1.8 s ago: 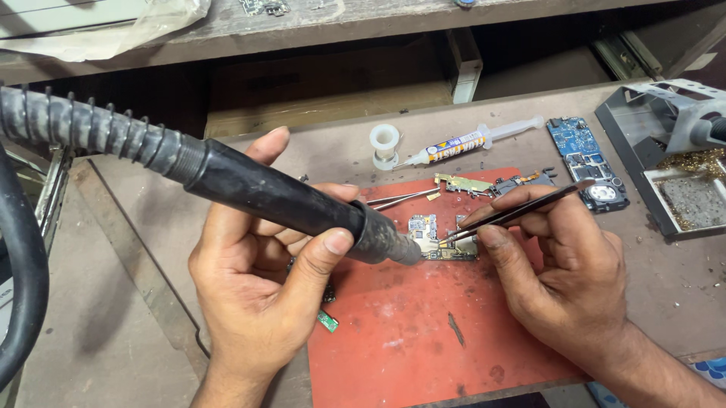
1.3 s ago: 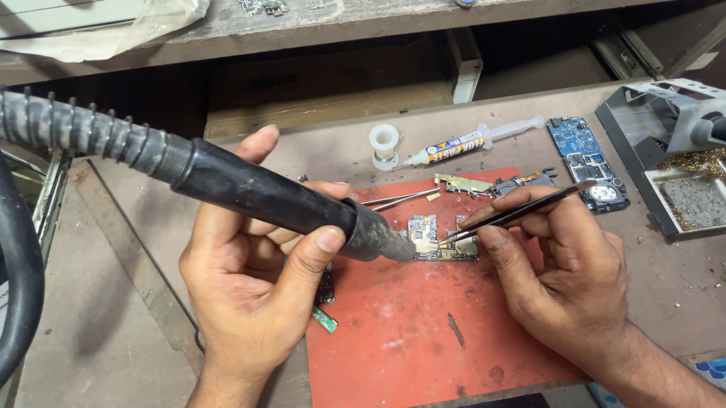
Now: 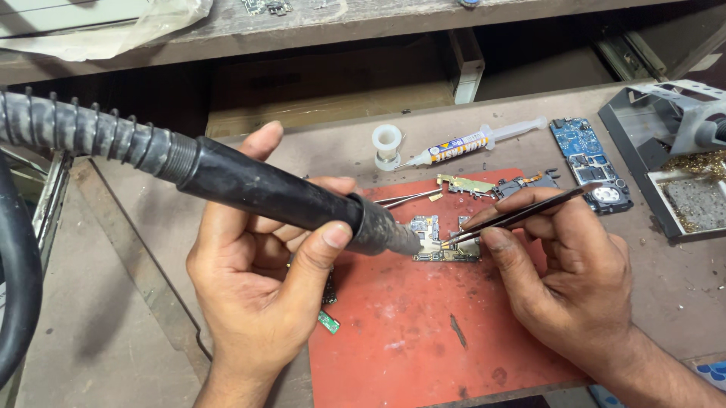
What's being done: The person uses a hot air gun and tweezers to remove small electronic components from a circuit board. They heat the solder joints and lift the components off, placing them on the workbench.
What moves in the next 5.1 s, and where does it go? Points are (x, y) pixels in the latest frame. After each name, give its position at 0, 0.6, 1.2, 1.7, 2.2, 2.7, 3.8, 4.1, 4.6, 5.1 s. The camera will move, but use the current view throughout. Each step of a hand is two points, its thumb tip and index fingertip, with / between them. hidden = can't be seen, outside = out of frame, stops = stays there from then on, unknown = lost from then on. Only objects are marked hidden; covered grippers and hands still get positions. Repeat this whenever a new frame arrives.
dark metal tweezers: (521, 213) (506, 228) (499, 227) (499, 227) (504, 228) (519, 232) (511, 235) stops
right hand: (492, 234)/(500, 206) (480, 247)/(493, 216) (477, 246)/(492, 217) (477, 246)/(492, 214) (478, 246)/(492, 217) (485, 247)/(500, 217) (481, 251)/(496, 225) (485, 251)/(498, 221) (484, 248)/(499, 221) (479, 249)/(492, 223)

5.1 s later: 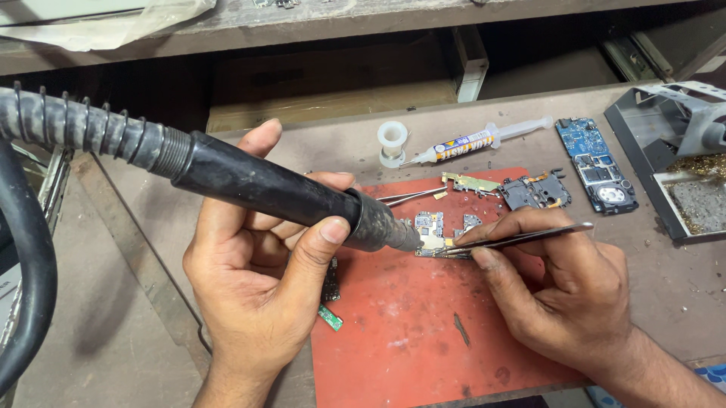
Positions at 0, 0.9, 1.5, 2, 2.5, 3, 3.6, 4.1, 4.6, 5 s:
black hot air gun: (264, 187) (265, 188) (263, 187) (254, 185) (226, 189) (232, 187) (240, 189) stops
dark metal tweezers: (516, 239) (515, 240) (512, 243) (518, 244) (514, 245) (513, 244) (504, 251) (518, 245) (512, 244) (518, 245)
left hand: (332, 217)/(268, 131) (334, 218)/(266, 132) (334, 217)/(267, 132) (326, 216)/(258, 133) (306, 210)/(221, 134) (312, 210)/(231, 140) (320, 210)/(243, 136) stops
right hand: (482, 250)/(496, 224) (483, 251)/(497, 225) (482, 255)/(494, 229) (483, 254)/(499, 227) (480, 257)/(495, 232) (482, 258)/(496, 232) (473, 261)/(490, 237) (486, 254)/(504, 229) (480, 256)/(493, 231) (484, 254)/(499, 228)

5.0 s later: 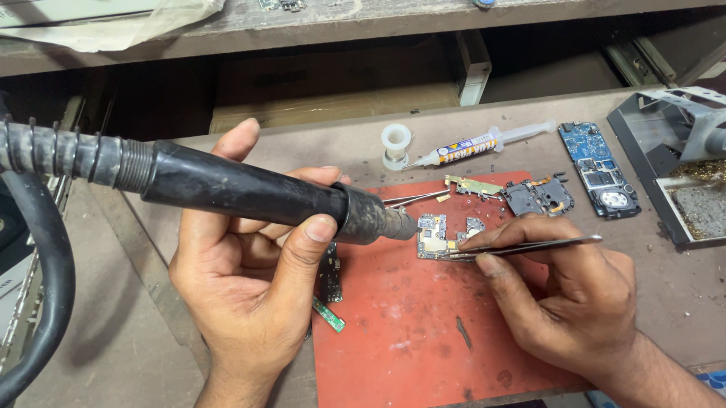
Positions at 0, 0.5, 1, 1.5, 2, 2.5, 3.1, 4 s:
dark metal tweezers: (521, 247) (516, 246) (513, 248) (508, 251) (506, 252) (517, 249) (557, 198) (511, 230)
right hand: (487, 256)/(502, 231) (482, 255)/(494, 229) (482, 255)/(498, 231) (478, 259)/(493, 232) (478, 259)/(492, 236) (484, 257)/(501, 231) (526, 220)/(519, 194) (492, 246)/(496, 224)

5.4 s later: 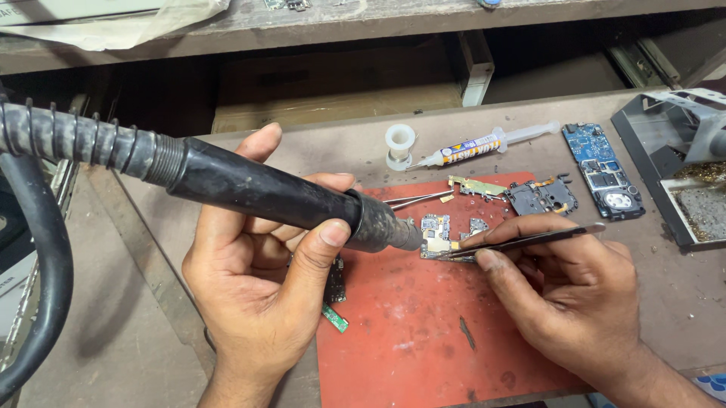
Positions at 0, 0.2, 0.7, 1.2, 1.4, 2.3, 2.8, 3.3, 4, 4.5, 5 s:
black hot air gun: (263, 192) (263, 191) (263, 192) (264, 193) (263, 191) (265, 193) (264, 192) (282, 197) stops
left hand: (334, 221)/(263, 135) (334, 221)/(265, 136) (334, 221)/(266, 136) (335, 223)/(267, 137) (334, 221)/(267, 136) (335, 223)/(268, 136) (336, 223)/(268, 137) (349, 230)/(286, 140) stops

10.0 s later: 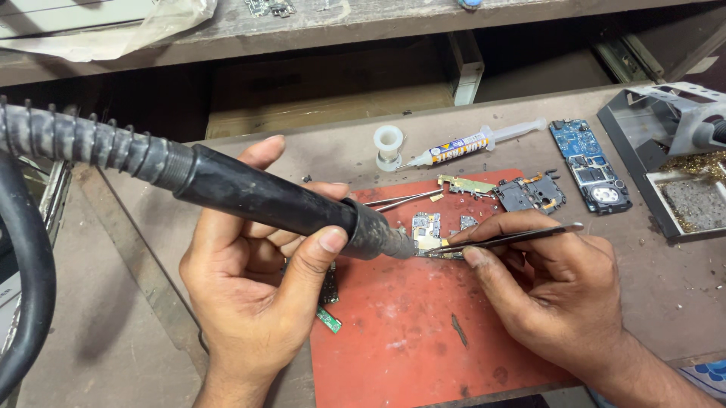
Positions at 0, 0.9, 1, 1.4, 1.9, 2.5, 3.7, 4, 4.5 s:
black hot air gun: (263, 196) (274, 199) (273, 199) (276, 203) (275, 202) (268, 200) (220, 218) (241, 213) (246, 214)
dark metal tweezers: (505, 239) (507, 238) (506, 238) (506, 238) (507, 237) (505, 238) (588, 221) (614, 198) (625, 193)
left hand: (333, 228)/(270, 145) (342, 234)/(279, 144) (342, 234)/(280, 143) (343, 235)/(288, 151) (343, 235)/(289, 156) (339, 232)/(282, 152) (315, 221)/(238, 172) (331, 221)/(261, 179) (333, 220)/(266, 181)
right hand: (476, 253)/(476, 235) (479, 254)/(478, 236) (479, 254)/(478, 235) (475, 252)/(478, 234) (475, 253)/(478, 232) (476, 252)/(480, 234) (535, 228)/(548, 201) (569, 210)/(584, 184) (584, 203)/(599, 176)

